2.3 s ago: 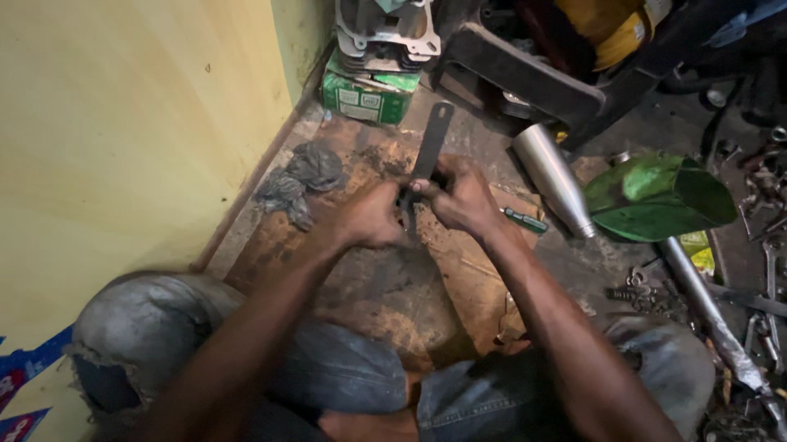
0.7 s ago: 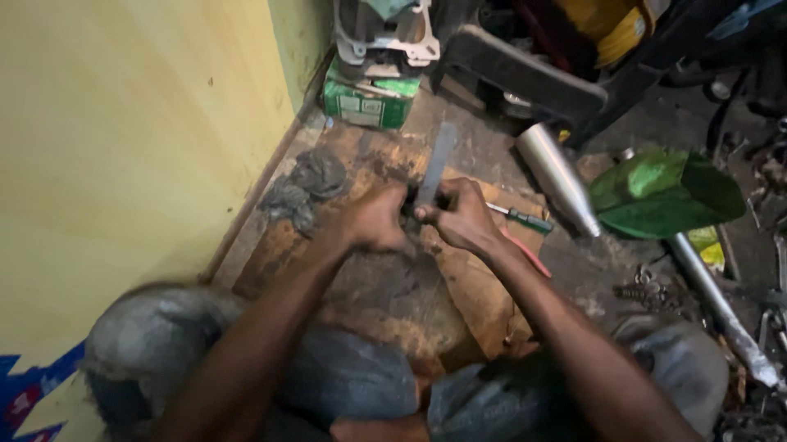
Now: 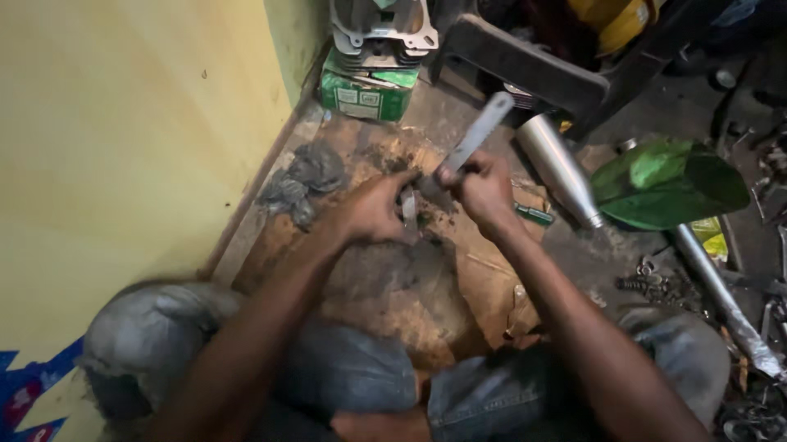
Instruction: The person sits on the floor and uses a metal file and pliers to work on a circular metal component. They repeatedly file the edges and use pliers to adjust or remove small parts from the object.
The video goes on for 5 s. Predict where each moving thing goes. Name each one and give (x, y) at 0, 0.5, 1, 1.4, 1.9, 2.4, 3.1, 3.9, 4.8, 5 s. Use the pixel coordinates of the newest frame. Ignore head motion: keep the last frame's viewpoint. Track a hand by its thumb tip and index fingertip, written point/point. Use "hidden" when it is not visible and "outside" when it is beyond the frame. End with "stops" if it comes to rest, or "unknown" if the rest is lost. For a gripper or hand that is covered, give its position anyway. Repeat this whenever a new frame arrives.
round metal engine cover: (407, 211) (406, 202) (388, 215) (365, 217) (369, 214) (373, 221) (378, 218) (384, 218) (364, 216) (364, 217)
flat metal file blade: (473, 139) (467, 146) (471, 153) (436, 215) (415, 238) stops
red-handled pliers: (515, 239) (515, 239) (515, 239) (515, 239) (515, 239) (494, 243) (433, 204) (430, 197) (441, 202) (446, 197)
left hand: (413, 241)/(418, 179) (417, 234)/(427, 177) (399, 242)/(398, 205) (385, 162)/(371, 168) (376, 171)/(379, 167) (373, 160)/(378, 162) (377, 160)/(376, 159) (385, 165)/(376, 159) (389, 174)/(373, 162) (388, 177)/(379, 172)
right hand: (445, 170)/(442, 172) (456, 178)/(444, 172) (444, 162)/(442, 180) (445, 233)/(450, 223) (493, 225)/(502, 214) (492, 232)/(500, 229) (470, 209)/(457, 189) (489, 201)/(465, 184) (479, 192)/(463, 187) (465, 202)/(460, 188)

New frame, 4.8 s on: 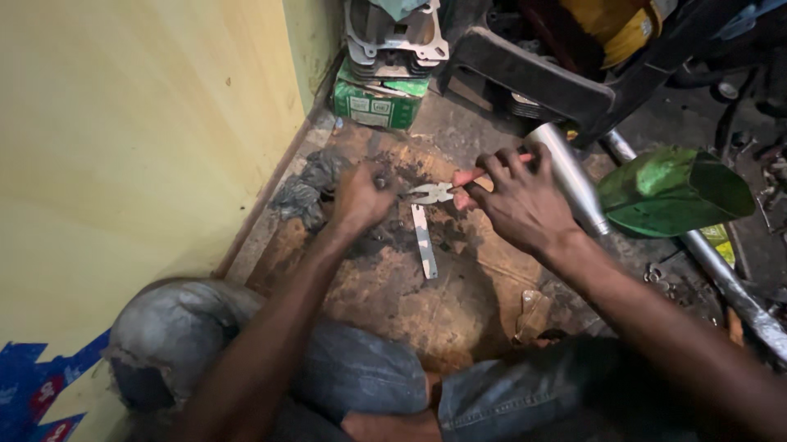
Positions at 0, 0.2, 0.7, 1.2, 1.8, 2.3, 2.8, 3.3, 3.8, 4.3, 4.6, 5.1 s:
round metal engine cover: (373, 221) (373, 221) (372, 220) (370, 217) (366, 216) (368, 220) (365, 221) (362, 217) (360, 205) (378, 222) stops
red-handled pliers: (460, 189) (459, 193) (456, 202) (454, 200) (452, 200) (451, 210) (445, 221) (452, 216) (448, 217) (454, 243) (438, 246) (433, 240)
left hand: (398, 180)/(382, 168) (397, 182)/(387, 178) (395, 180)/(385, 177) (392, 176)/(384, 167) (390, 176)/(379, 166) (394, 173)/(381, 171) (394, 174)/(381, 170) (395, 170)/(370, 162) (378, 144)/(370, 134) (366, 160)/(376, 166) (377, 162)/(386, 169) (384, 155)/(391, 166)
right hand: (486, 196)/(470, 191) (473, 206)/(467, 192) (463, 218)/(481, 210) (466, 220)/(463, 197) (458, 223)/(457, 202) (468, 224)/(468, 214) (471, 240)/(473, 233) (460, 222)/(468, 206) (450, 234)/(454, 225) (480, 278)/(447, 261) (469, 282)/(429, 263) (462, 266)/(421, 250)

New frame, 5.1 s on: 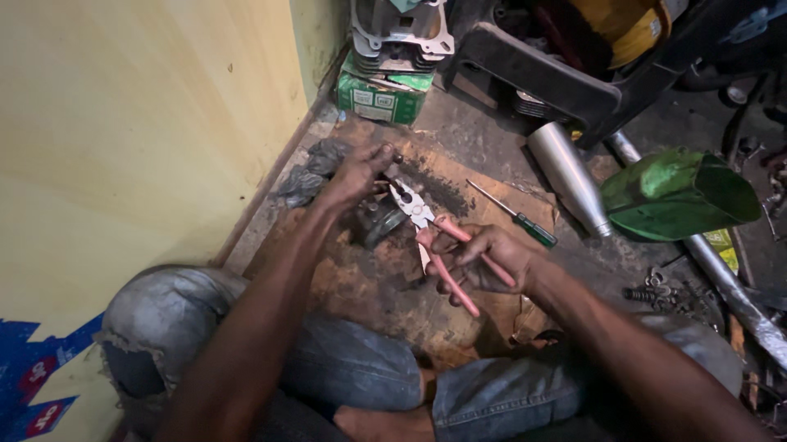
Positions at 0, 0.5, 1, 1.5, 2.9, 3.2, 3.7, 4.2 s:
red-handled pliers: (437, 233) (438, 235) (433, 234) (435, 238) (434, 250) (434, 246) (451, 237) (459, 226)
left hand: (390, 149)/(397, 160) (396, 153)/(399, 154) (396, 150)/(399, 163) (398, 156)/(402, 150) (410, 161)/(411, 163) (408, 154)/(412, 160) (396, 145)/(398, 143) (393, 144)/(398, 161)
right hand: (464, 261)/(424, 244) (473, 262)/(429, 257) (462, 265)/(426, 256) (465, 268)/(430, 264) (451, 301)/(422, 287) (441, 286)/(434, 287) (467, 273)/(452, 261) (467, 239)/(463, 246)

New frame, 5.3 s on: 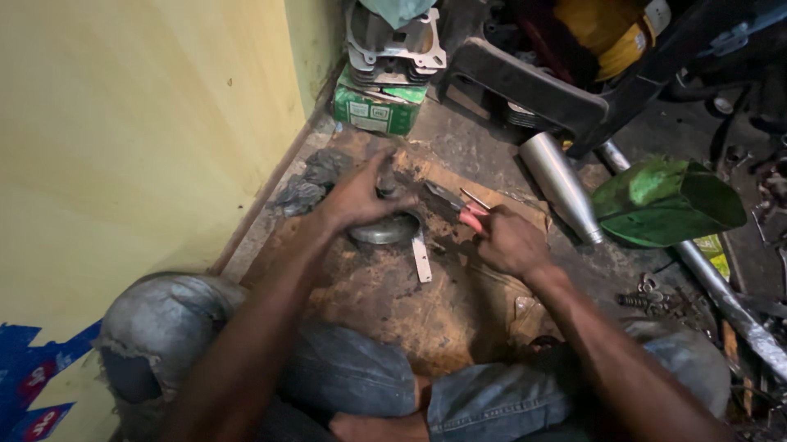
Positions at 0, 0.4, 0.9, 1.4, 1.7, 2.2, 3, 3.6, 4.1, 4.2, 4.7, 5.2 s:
round metal engine cover: (385, 225) (377, 228) (376, 256) (386, 255) (364, 247) (371, 255) (368, 244) (376, 246) (375, 243) (370, 241) (376, 255) (368, 262)
red-handled pliers: (470, 215) (466, 220) (449, 247) (469, 217) (450, 249) (452, 215) (443, 226) (436, 232) (445, 215) (438, 237) (467, 222) (469, 207)
left hand: (413, 205)/(389, 146) (387, 194)/(373, 144) (369, 172)/(386, 200) (379, 193)/(373, 217) (374, 192)/(378, 204) (377, 186)/(373, 190) (377, 194)/(390, 203) (378, 184)/(391, 202) (380, 184)/(392, 203) (381, 186)/(391, 200) (383, 195)/(378, 204) (402, 231)/(361, 169)
right hand: (480, 237)/(487, 232) (472, 237)/(480, 233) (467, 263)/(464, 252) (468, 235)/(468, 217) (452, 261)/(450, 254) (461, 247)/(472, 234) (464, 258)/(459, 236) (431, 238)/(440, 230) (448, 233)/(451, 218) (447, 247)/(455, 239) (460, 230)/(471, 224) (468, 232)/(472, 210)

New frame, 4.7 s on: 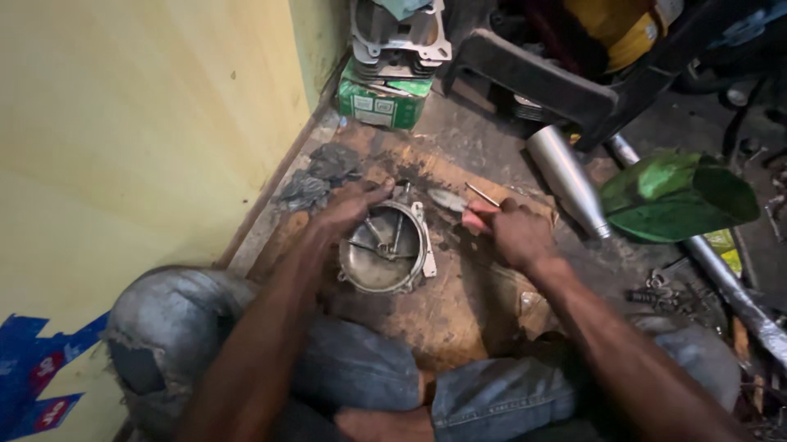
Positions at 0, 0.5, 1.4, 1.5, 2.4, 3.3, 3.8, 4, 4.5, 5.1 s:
round metal engine cover: (382, 247) (374, 254) (388, 249) (383, 252) (381, 240) (389, 250) (391, 258) (393, 261) (396, 261) (392, 255)
red-handled pliers: (475, 215) (477, 199) (447, 210) (447, 215) (492, 218) hidden hidden hidden hidden hidden
metal shaft with lever arm: (401, 219) (389, 229) hidden hidden (397, 213) (436, 203) (438, 210) (437, 211) (441, 211) (446, 208)
left hand: (390, 187)/(385, 196) (409, 223)/(368, 161) (406, 223)/(369, 163) (402, 226)/(368, 167) (395, 210)/(373, 172) (406, 202)/(409, 198) (405, 205)/(412, 205) (412, 210)/(417, 208) (411, 208)/(422, 204) (411, 204)/(423, 203)
right hand: (468, 223)/(478, 216) (476, 224)/(480, 202) (455, 247)/(468, 231) (454, 237)/(475, 231) (482, 233)/(510, 234) (452, 192)/(454, 210) (454, 197)/(442, 201) (453, 198)/(442, 202) (461, 211)/(442, 193) (463, 204)/(444, 189)

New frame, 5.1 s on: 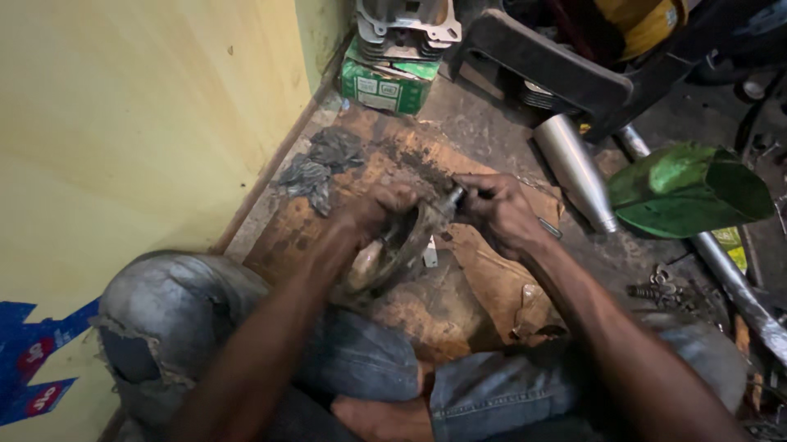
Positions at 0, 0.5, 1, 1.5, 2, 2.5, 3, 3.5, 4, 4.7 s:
round metal engine cover: (393, 248) (415, 251) (414, 254) (424, 235) (397, 219) (391, 212) (383, 231) (387, 231) (389, 236) (377, 239)
red-handled pliers: hidden hidden hidden (505, 244) (492, 228) (495, 179) (462, 235) (465, 199) (468, 205) (483, 223)
metal shaft with lever arm: (450, 201) (451, 195) (449, 200) (430, 191) (402, 176) (395, 171) (407, 191) (407, 188) (415, 190) (433, 154)
left hand: (414, 196)/(426, 195) (420, 201)/(429, 199) (420, 203)/(424, 205) (422, 185)/(402, 188) (393, 168)/(376, 167) (393, 167)/(367, 154) (388, 187)/(383, 171) (391, 187)/(391, 178) (398, 194)/(398, 177) (391, 196)/(382, 184)
right hand: (467, 198)/(449, 182) (468, 181)/(457, 190) (463, 180)/(449, 187) (470, 190)/(464, 181) (487, 238)/(494, 233) (493, 207)/(503, 189) (485, 256)/(468, 237) (476, 233)/(464, 214) (482, 233)/(464, 210) (502, 236)/(492, 225)

